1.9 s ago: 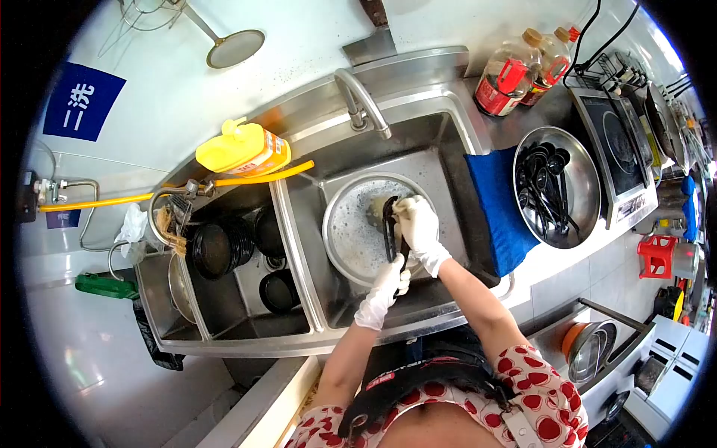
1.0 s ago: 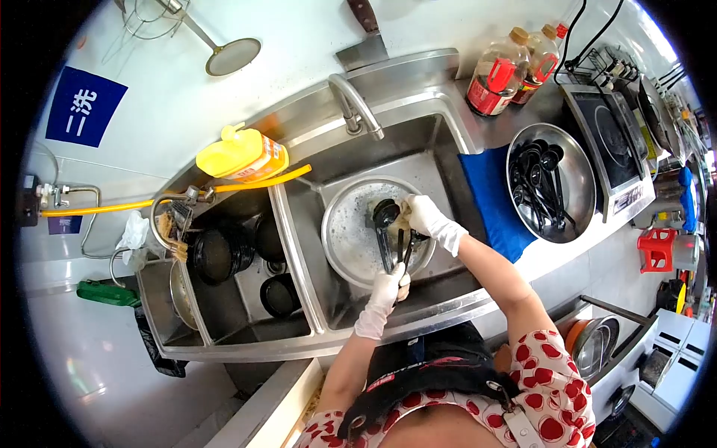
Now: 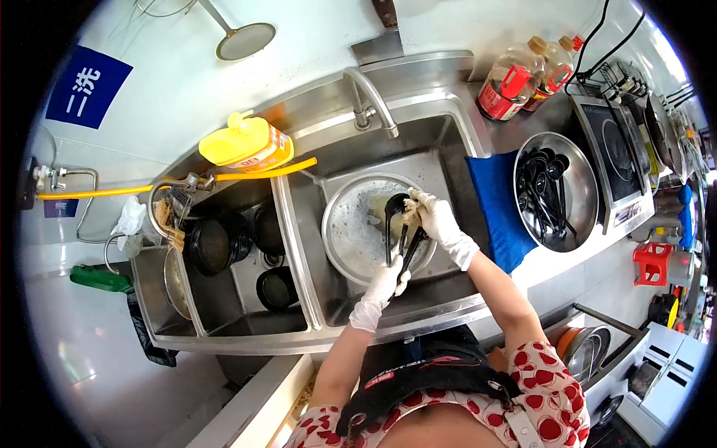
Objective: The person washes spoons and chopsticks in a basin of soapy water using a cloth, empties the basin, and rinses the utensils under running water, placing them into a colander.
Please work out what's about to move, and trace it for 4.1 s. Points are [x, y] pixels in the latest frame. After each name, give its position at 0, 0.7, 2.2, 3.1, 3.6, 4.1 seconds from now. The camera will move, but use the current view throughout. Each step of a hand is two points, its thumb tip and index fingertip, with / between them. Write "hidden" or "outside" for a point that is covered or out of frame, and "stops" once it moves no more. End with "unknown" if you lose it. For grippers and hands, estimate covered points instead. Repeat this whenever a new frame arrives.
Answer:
bunch of black spoons: [400, 232] [382, 213] [401, 257] [398, 215] [517, 180] [556, 191]
beige dishcloth: [411, 213] [435, 197] [400, 227] [405, 226] [488, 231] [449, 260]
left hand: [399, 255]/[406, 264] [365, 248]/[363, 227] [365, 254]/[369, 242] [400, 239]/[406, 253] [509, 210]/[516, 226] [577, 200]/[570, 213]
right hand: [422, 205]/[413, 188] [435, 200]/[426, 182] [396, 227]/[389, 224] [399, 219]/[394, 221] [469, 227]/[460, 226] [450, 261]/[446, 258]

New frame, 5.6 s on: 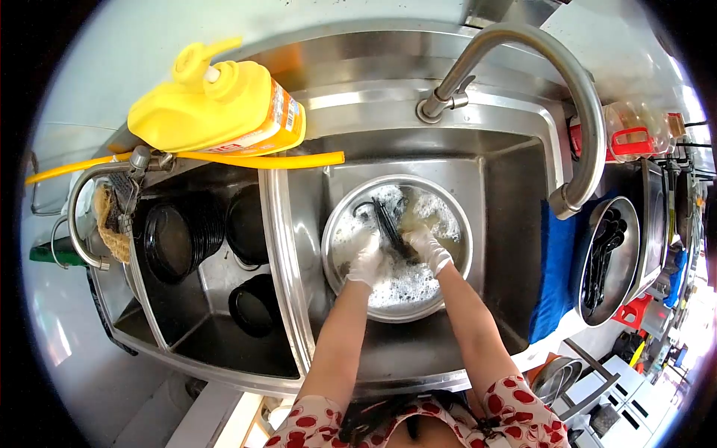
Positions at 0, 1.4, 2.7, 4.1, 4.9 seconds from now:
beige dishcloth: [410, 237] [420, 266] [494, 282] [588, 294] [506, 326]
bunch of black spoons: [387, 226] [403, 260] [457, 307] [510, 315] [493, 272]
left hand: [374, 229]/[381, 232] [414, 280]/[417, 259] [480, 316]/[480, 316] [499, 345]/[498, 351] [475, 319]/[467, 316]
right hand: [403, 234]/[400, 221] [413, 280]/[409, 266] [498, 292]/[507, 268] [597, 293]/[575, 279] [505, 340]/[512, 312]

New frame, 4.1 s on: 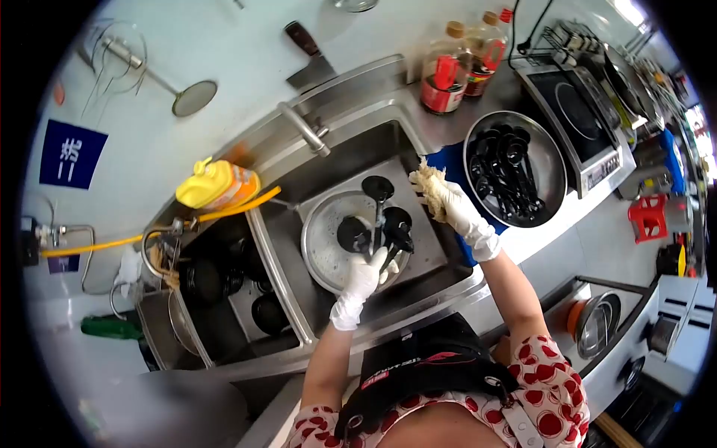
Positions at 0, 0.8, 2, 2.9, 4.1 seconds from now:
beige dishcloth: [429, 186] [351, 223] [380, 205] [361, 219] [375, 213]
bunch of black spoons: [379, 226] [373, 211] [358, 243] [361, 256] [363, 239]
left hand: [382, 249]/[391, 257] [375, 245]/[376, 249] [346, 250]/[342, 246] [353, 253]/[350, 245] [375, 252]/[374, 254]
right hand: [429, 180]/[414, 183] [355, 231]/[352, 214] [377, 213]/[384, 206] [370, 222]/[370, 213] [371, 215]/[376, 209]

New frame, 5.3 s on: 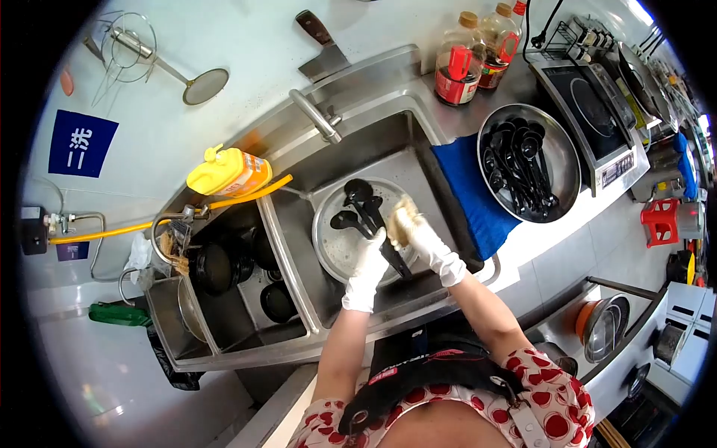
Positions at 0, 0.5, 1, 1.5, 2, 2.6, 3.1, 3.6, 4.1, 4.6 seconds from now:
beige dishcloth: [400, 221] [410, 228] [414, 229] [406, 225] [390, 232] [409, 225] [415, 227] [540, 181] [402, 215] [370, 223]
bunch of black spoons: [371, 224] [381, 216] [409, 243] [404, 240] [394, 241] [388, 232] [393, 196] [519, 167] hidden hidden
left hand: [382, 227]/[389, 227] [396, 229]/[393, 228] [387, 226]/[373, 209] [382, 213]/[374, 208] [375, 215]/[375, 207] [382, 206]/[379, 196] [387, 181]/[387, 173] [363, 231]/[358, 228] [352, 235]/[353, 240] [355, 219]/[357, 218]
right hand: [396, 213]/[391, 214] [399, 226]/[399, 225] [402, 232]/[395, 238] [391, 234]/[391, 240] [379, 243]/[383, 241] [394, 218]/[391, 215] [398, 241]/[403, 239] [526, 189]/[533, 188] [399, 218]/[396, 214] [360, 231]/[362, 231]

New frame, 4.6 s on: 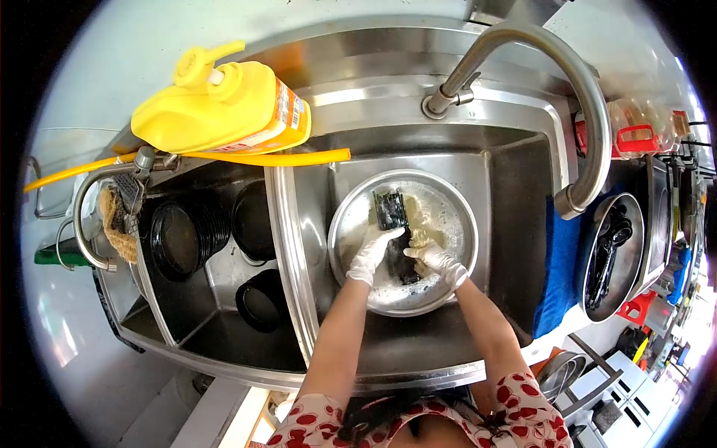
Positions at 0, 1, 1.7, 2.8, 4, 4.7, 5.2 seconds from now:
beige dishcloth: [419, 241] [479, 233] [489, 229] stops
bundle of black chopsticks: [397, 235] [385, 228] [384, 245] hidden [408, 247] [399, 231] [407, 238]
left hand: [402, 230]/[400, 224] [389, 225]/[386, 228] [392, 231]/[393, 230] [355, 206]/[371, 203] [358, 213]/[378, 204] [387, 232]/[405, 230] [397, 237]/[413, 232]
right hand: [404, 249]/[405, 248] [483, 240]/[491, 240] [458, 232]/[462, 224] [365, 213]/[369, 204] [361, 228]/[368, 209] [402, 229]/[407, 222] [398, 232]/[406, 223]

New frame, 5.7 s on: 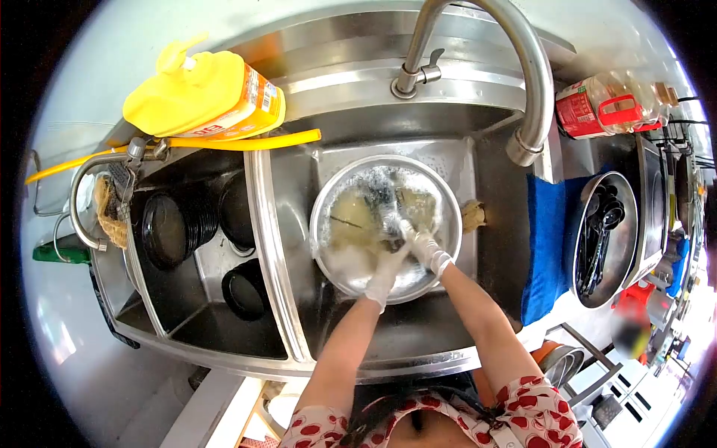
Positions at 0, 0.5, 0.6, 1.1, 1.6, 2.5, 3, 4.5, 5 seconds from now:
beige dishcloth: [474, 214] [474, 214] [472, 211] [419, 228] [363, 219] [413, 173] [339, 262] [380, 266] [401, 216]
bundle of black chopsticks: [388, 216] [376, 242] [376, 243] [374, 255] [370, 263] [376, 241] [354, 268] [372, 242] [381, 270]
left hand: [404, 241]/[393, 241] [389, 252]/[396, 248] [390, 253]/[398, 249] [388, 266]/[395, 266] [386, 293]/[386, 298] [391, 302]/[388, 306] [323, 274]/[349, 288] [375, 286]/[381, 299] [386, 326]/[390, 331]
right hand: [400, 229]/[408, 217] [447, 217]/[448, 211] [473, 214]/[472, 204] [416, 239]/[419, 228] [358, 225]/[362, 217] [427, 162]/[412, 163] [344, 288]/[333, 279] [374, 283]/[372, 285] [398, 218]/[396, 218]

